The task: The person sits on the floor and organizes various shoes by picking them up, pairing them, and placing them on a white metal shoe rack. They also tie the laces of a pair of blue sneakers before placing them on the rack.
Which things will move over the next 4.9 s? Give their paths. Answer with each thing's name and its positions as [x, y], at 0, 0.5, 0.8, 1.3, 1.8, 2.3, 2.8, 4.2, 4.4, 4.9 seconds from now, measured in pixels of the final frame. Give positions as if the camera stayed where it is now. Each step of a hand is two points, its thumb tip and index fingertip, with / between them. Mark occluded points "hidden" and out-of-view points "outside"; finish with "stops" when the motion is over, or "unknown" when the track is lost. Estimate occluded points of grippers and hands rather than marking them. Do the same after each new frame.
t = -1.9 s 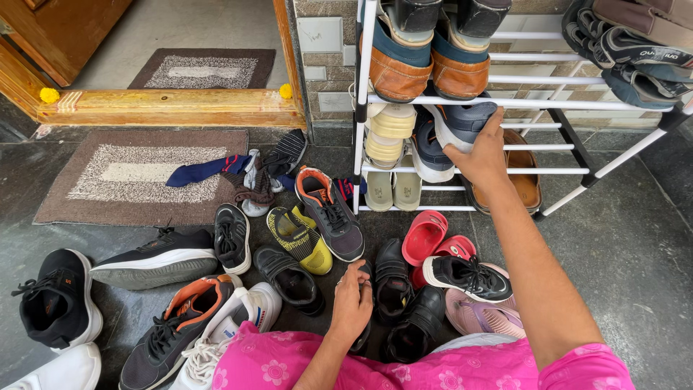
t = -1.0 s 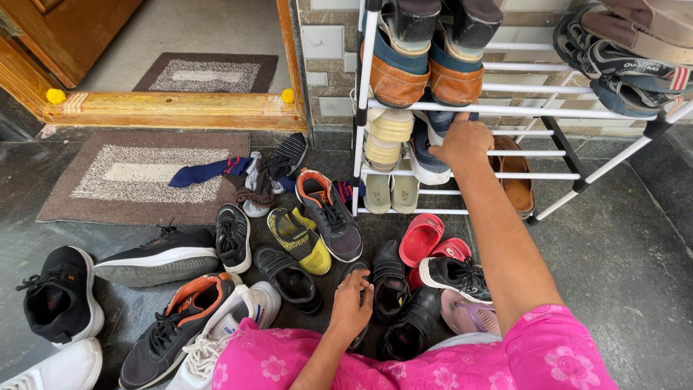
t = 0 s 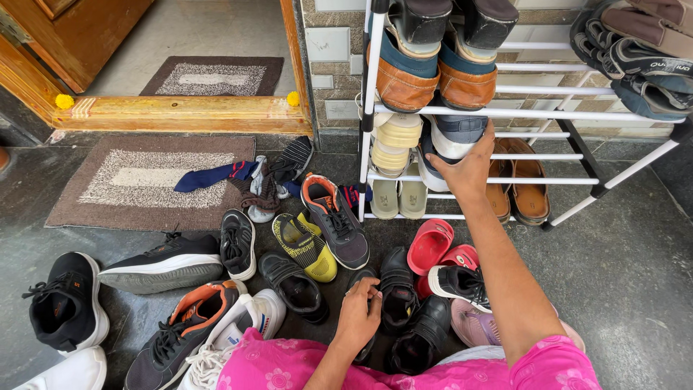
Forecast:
navy and white shoe: [458, 130] [456, 130] [454, 130] [456, 131] [441, 131] [451, 131] [452, 129] [445, 133] stops
right hand: [429, 156]/[489, 119] [427, 162]/[489, 125] [425, 166]/[478, 143] [422, 161]/[484, 136] [430, 146]/[472, 118] [434, 145]/[476, 128] [423, 161]/[482, 138] [444, 100]/[510, 38] [437, 102]/[515, 40] [441, 89]/[520, 45]

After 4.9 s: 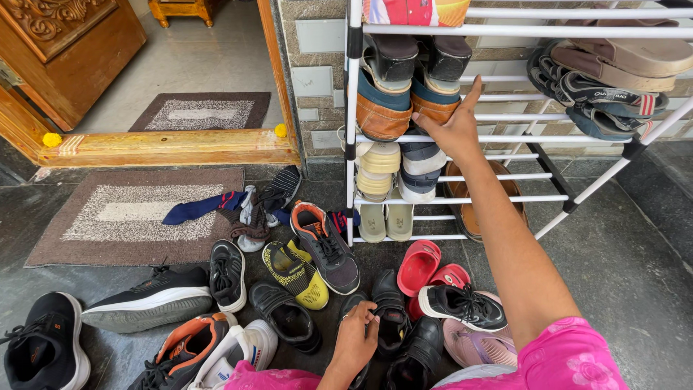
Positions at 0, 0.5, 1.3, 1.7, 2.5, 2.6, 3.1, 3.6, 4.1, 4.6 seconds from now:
right hand: [418, 117]/[485, 78] [437, 159]/[464, 147] [406, 164]/[439, 141] [410, 156]/[447, 139] [450, 152]/[494, 135] [446, 135]/[511, 110] [419, 116]/[493, 82] [416, 122]/[486, 87] [415, 174]/[429, 145] [407, 167]/[427, 139]

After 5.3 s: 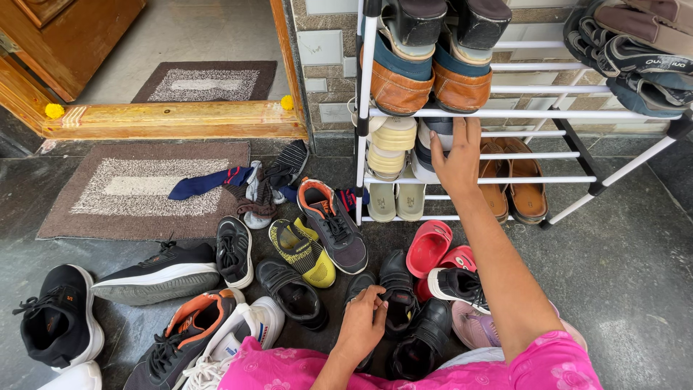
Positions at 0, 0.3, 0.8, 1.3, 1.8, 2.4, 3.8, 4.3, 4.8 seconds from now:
small black sneaker with white sole: [458, 287] [458, 287] [458, 287] [458, 287] [523, 311] [529, 311] [481, 317] [433, 318] [430, 313]
left hand: [385, 304]/[383, 290] [386, 305]/[383, 292] [386, 305]/[382, 292] [383, 303]/[382, 291] [377, 305]/[375, 291] [401, 292]/[392, 274] [378, 305]/[375, 285] [389, 328]/[391, 292] [387, 336]/[410, 300]
right hand: [434, 135]/[456, 113] [456, 139]/[482, 121] [434, 98]/[507, 58] [437, 292]/[450, 268] [448, 308]/[449, 299] [445, 309]/[466, 277] [418, 350]/[434, 326] [412, 359]/[418, 331] [410, 352]/[414, 322]

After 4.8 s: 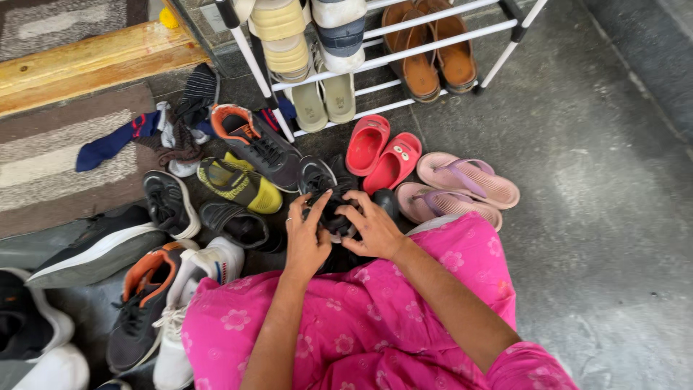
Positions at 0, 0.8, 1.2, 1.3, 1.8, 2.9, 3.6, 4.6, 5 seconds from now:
small black sneaker with white sole: [326, 195] [322, 187] [371, 162] [382, 157] [339, 187] [322, 207] [303, 215] stops
left hand: [319, 232]/[328, 193] [311, 223]/[295, 185] [307, 219]/[287, 186] [304, 218]/[284, 187] [304, 218]/[288, 190] [294, 214]/[277, 191] [291, 217]/[278, 197] [276, 214]/[264, 196] [134, 262]/[112, 253]
right hand: [342, 239]/[338, 212] [340, 228]/[348, 208] [370, 184]/[390, 183] [378, 178]/[397, 180] [349, 204]/[369, 195] [462, 145]/[461, 144] [363, 192]/[363, 192] [315, 241]/[311, 236] [311, 242]/[309, 240]

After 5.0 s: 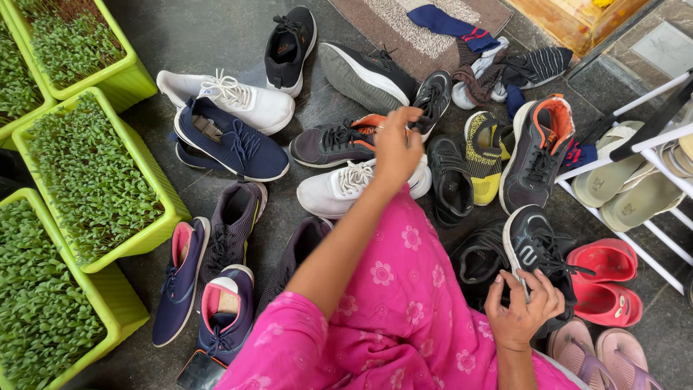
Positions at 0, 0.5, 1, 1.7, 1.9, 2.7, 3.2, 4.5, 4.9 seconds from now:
small black sneaker with white sole: [538, 258] [536, 253] [542, 257] [562, 289] [622, 288] [633, 310] stops
grey sneaker with orange lining: [339, 141] [348, 143] [361, 121] [537, 205] [542, 224] [528, 254] [627, 291] [585, 271] [587, 275]
left hand: [417, 133]/[421, 113] [358, 162]/[380, 140] [359, 127]/[373, 110] [520, 189]/[550, 189] [529, 222]/[554, 225] [531, 273]/[549, 276] [542, 219]/[578, 210] [539, 132]/[549, 122] [539, 128]/[568, 122]
right hand: [501, 275]/[504, 273] [498, 278]/[501, 274] [506, 279]/[508, 277] [552, 290]/[578, 306] [595, 309]/[618, 330] [528, 296]/[563, 298] [610, 331]/[638, 361] [577, 301]/[598, 301] [589, 313]/[600, 306]

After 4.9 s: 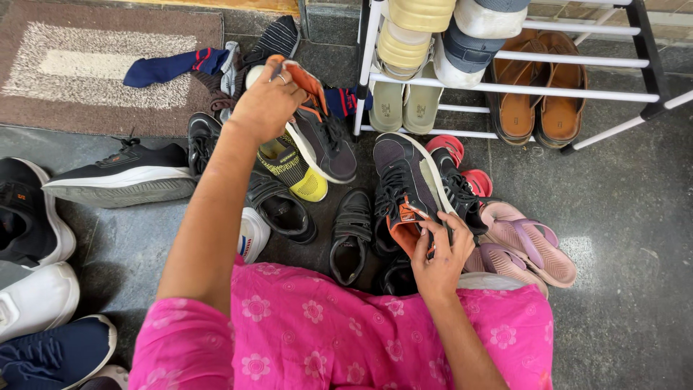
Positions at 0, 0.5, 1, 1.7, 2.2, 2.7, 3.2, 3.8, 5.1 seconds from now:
grey sneaker with orange lining: [412, 195] [415, 199] [421, 203] [428, 198] [431, 193] [428, 199] [426, 201] [426, 197] [410, 195]
grey sneaker with orange lining: [311, 121] [308, 136] [359, 192] [369, 194] [376, 198] [350, 182] [364, 195] [374, 206] [360, 209]
left hand: [285, 117]/[299, 97] [302, 134]/[281, 119] [379, 214]/[368, 191] [379, 230]/[368, 202] [381, 234]/[369, 211] [355, 220]/[346, 204] [367, 230]/[354, 212] [374, 215]/[345, 189] [383, 259]/[377, 248]
right hand: [423, 232]/[424, 222] [425, 233]/[429, 224] [416, 247]/[428, 229] [434, 260]/[440, 244] [418, 252]/[443, 245] [407, 261]/[432, 242] [406, 261]/[430, 246] [407, 257]/[436, 236] [399, 252]/[412, 241]

